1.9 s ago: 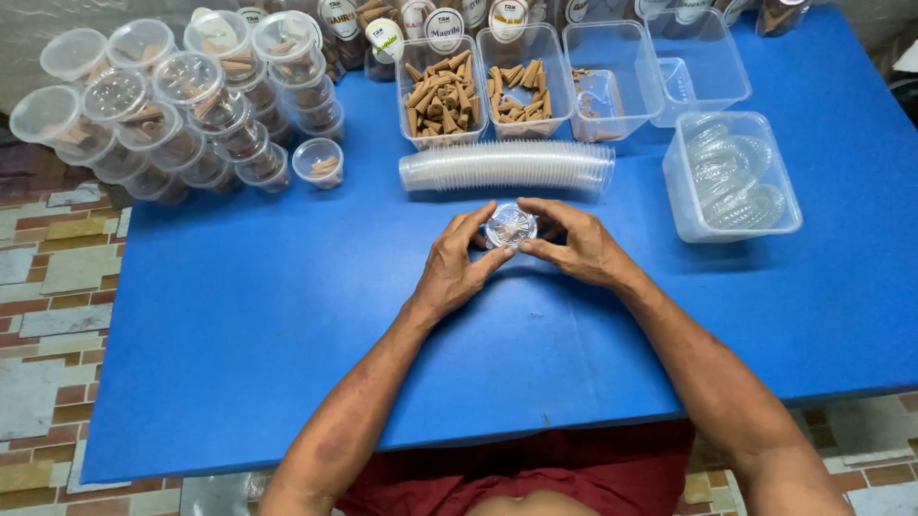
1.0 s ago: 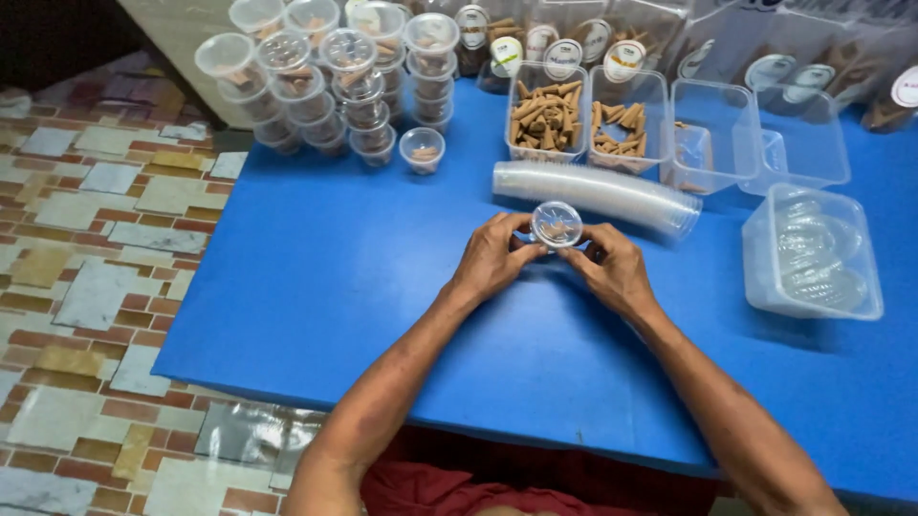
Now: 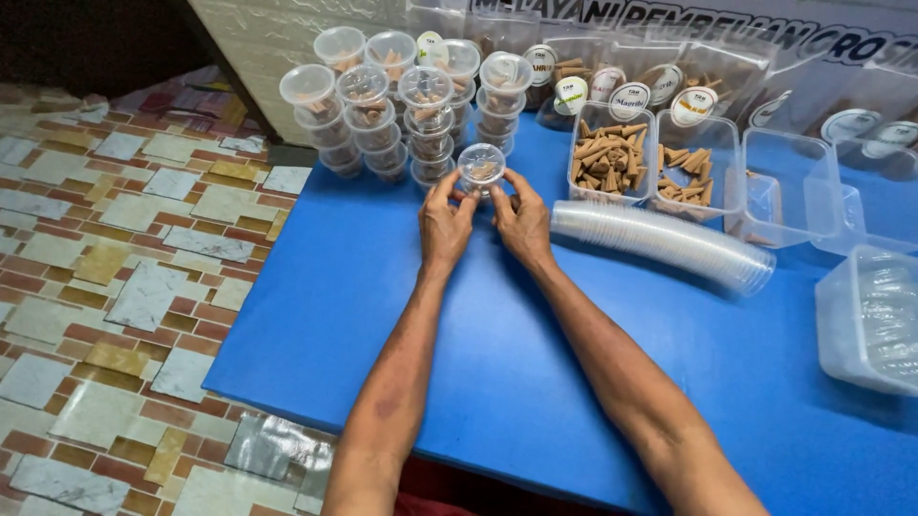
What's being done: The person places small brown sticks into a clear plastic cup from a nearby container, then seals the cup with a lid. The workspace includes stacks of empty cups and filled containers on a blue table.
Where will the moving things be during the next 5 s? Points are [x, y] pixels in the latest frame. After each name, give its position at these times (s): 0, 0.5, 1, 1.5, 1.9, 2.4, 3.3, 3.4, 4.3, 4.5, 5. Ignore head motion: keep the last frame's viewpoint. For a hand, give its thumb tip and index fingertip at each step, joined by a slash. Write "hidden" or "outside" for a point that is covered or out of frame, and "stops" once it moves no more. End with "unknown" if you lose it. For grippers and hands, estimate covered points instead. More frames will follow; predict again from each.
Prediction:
open clear plastic cup: hidden hidden hidden hidden hidden hidden [788, 277] [786, 278] [883, 285] [740, 294] [691, 315]
left hand: [473, 194]/[461, 170] [473, 194]/[461, 172] [474, 196]/[462, 173] [474, 193]/[466, 177] [624, 290]/[625, 272] [639, 307]/[642, 296] [649, 316]/[650, 308] [649, 316]/[651, 308] [651, 315]/[650, 307] [660, 325]/[664, 290] [668, 336]/[680, 313]
right hand: [494, 188]/[495, 167] [494, 188]/[496, 167] [492, 190]/[496, 169] [517, 213]/[529, 187] [658, 306]/[662, 287] [729, 324]/[729, 314] [785, 291]/[789, 282] [785, 293]/[786, 286] [857, 306]/[851, 303] [739, 317]/[731, 311] [690, 339]/[706, 307]

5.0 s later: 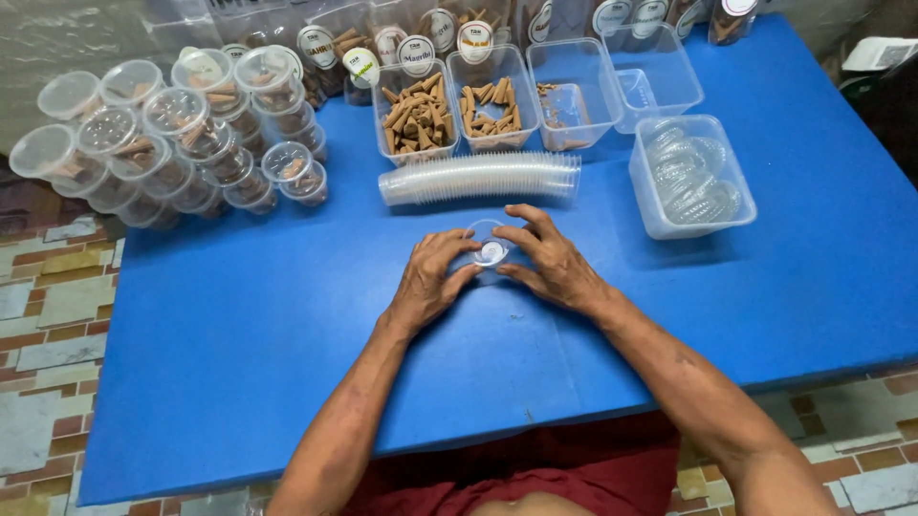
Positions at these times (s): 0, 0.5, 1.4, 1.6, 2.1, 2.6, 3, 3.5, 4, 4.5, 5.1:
open clear plastic cup: [489, 244] [495, 247] [491, 252] [487, 242] [477, 245] [482, 251] [478, 248] [469, 248] stops
left hand: [481, 269]/[481, 245] [488, 286]/[477, 225] [497, 285]/[483, 224] [494, 282]/[475, 230] [489, 276]/[465, 215] [490, 281]/[470, 225] [486, 279]/[465, 223] [476, 276]/[458, 223] stops
right hand: [497, 264]/[494, 232] [493, 273]/[499, 270] [490, 275]/[488, 256] [495, 262]/[490, 233] [500, 257]/[498, 209] [496, 267]/[493, 229] [495, 264]/[493, 228] [510, 109]/[507, 97] [504, 102]/[506, 101] [502, 111]/[506, 112] [491, 110]/[495, 112]

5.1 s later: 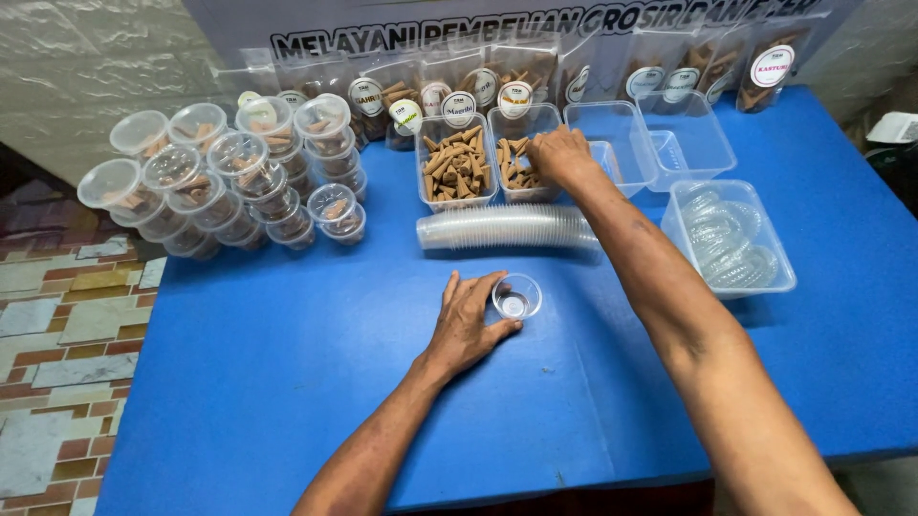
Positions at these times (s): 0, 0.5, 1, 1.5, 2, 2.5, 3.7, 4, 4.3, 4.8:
right hand: [534, 162]/[538, 163] [541, 148]/[541, 149] [520, 289]/[522, 287] [532, 267]/[533, 264] [533, 266]/[528, 275] [539, 269]/[531, 275] [548, 155]/[542, 151] [536, 154]/[535, 157] [529, 158]/[532, 162] [531, 149]/[528, 146]

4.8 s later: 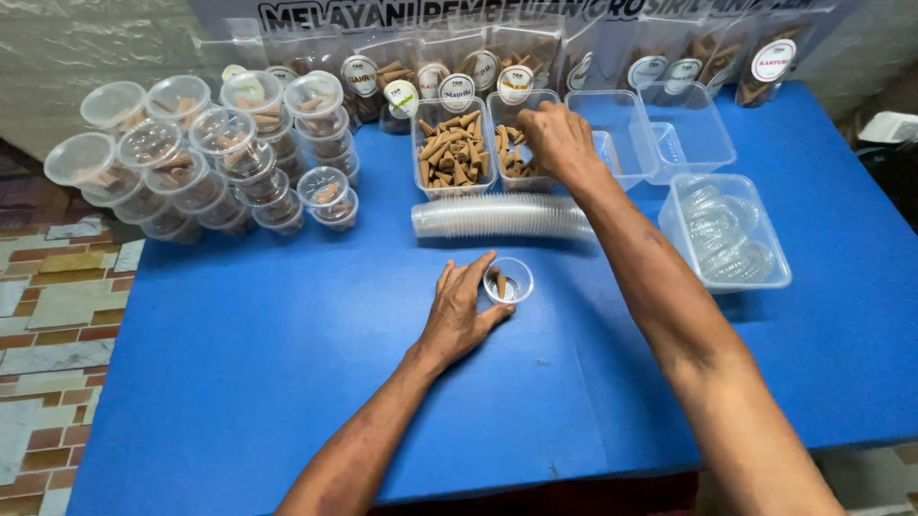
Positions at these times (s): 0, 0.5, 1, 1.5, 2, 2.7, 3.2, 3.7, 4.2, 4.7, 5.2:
brown incense cone: hidden [508, 271] [511, 282] [513, 292] stops
right hand: [530, 136]/[527, 133] [511, 273]/[513, 263] [503, 280]/[517, 280] [537, 262]/[529, 260] [539, 265]/[530, 278] [535, 264]/[524, 278] [550, 195]/[553, 186] [538, 141]/[532, 136] [531, 141]/[531, 142] [524, 150]/[527, 141] [531, 133]/[543, 139]

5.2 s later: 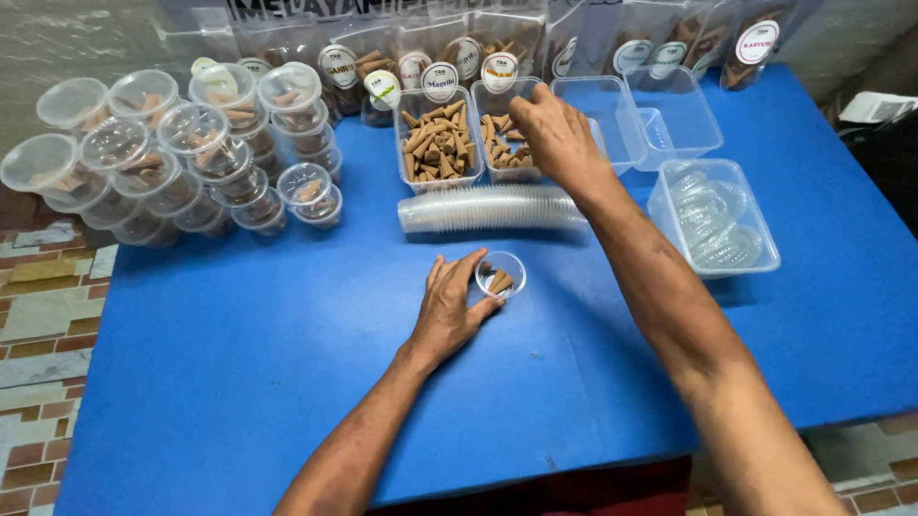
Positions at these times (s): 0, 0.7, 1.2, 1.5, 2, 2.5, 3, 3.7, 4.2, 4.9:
left hand: [501, 304]/[485, 250] [506, 310]/[490, 254] [505, 311]/[492, 255] [500, 307]/[491, 249] [496, 301]/[484, 246] [497, 303]/[477, 238] [493, 298]/[469, 231] [499, 303]/[470, 233] [498, 307]/[481, 249] [496, 307]/[476, 254]
right hand: [522, 120]/[533, 126] [515, 262]/[515, 271] [516, 254]/[513, 246] [513, 255]/[505, 261] [509, 260]/[508, 266] [508, 266]/[510, 272] [505, 271]/[513, 280] [512, 260]/[505, 253] [513, 255]/[509, 265] [524, 186]/[527, 181]

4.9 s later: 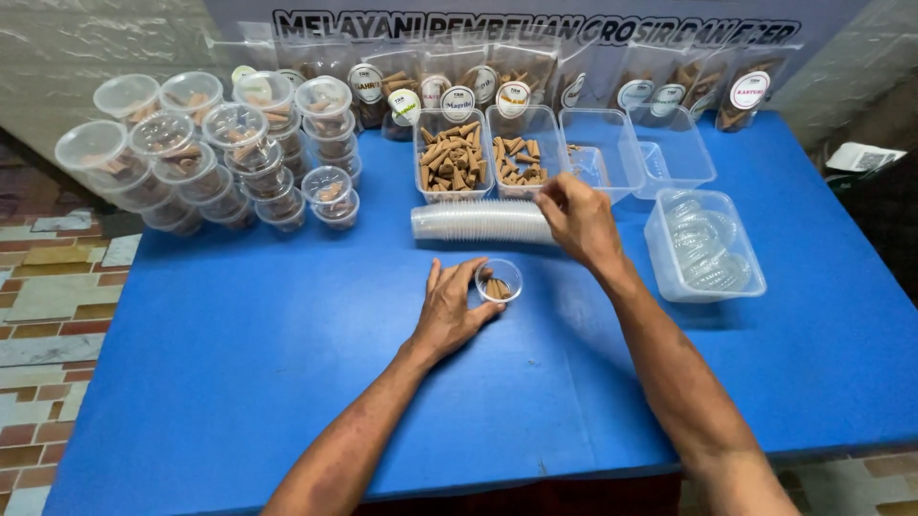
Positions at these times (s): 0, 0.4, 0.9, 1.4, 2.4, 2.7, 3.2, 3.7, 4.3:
brown incense cone: hidden hidden hidden [509, 222] [496, 287] [496, 287] [496, 287] [492, 291] [500, 287]
right hand: [536, 199]/[540, 195] [526, 159]/[516, 152] [518, 156]/[510, 156] [510, 221]/[510, 198] [504, 261]/[502, 269] [501, 290]/[485, 281] [523, 284]/[507, 287] [519, 280]/[496, 289] [526, 268]/[519, 261]

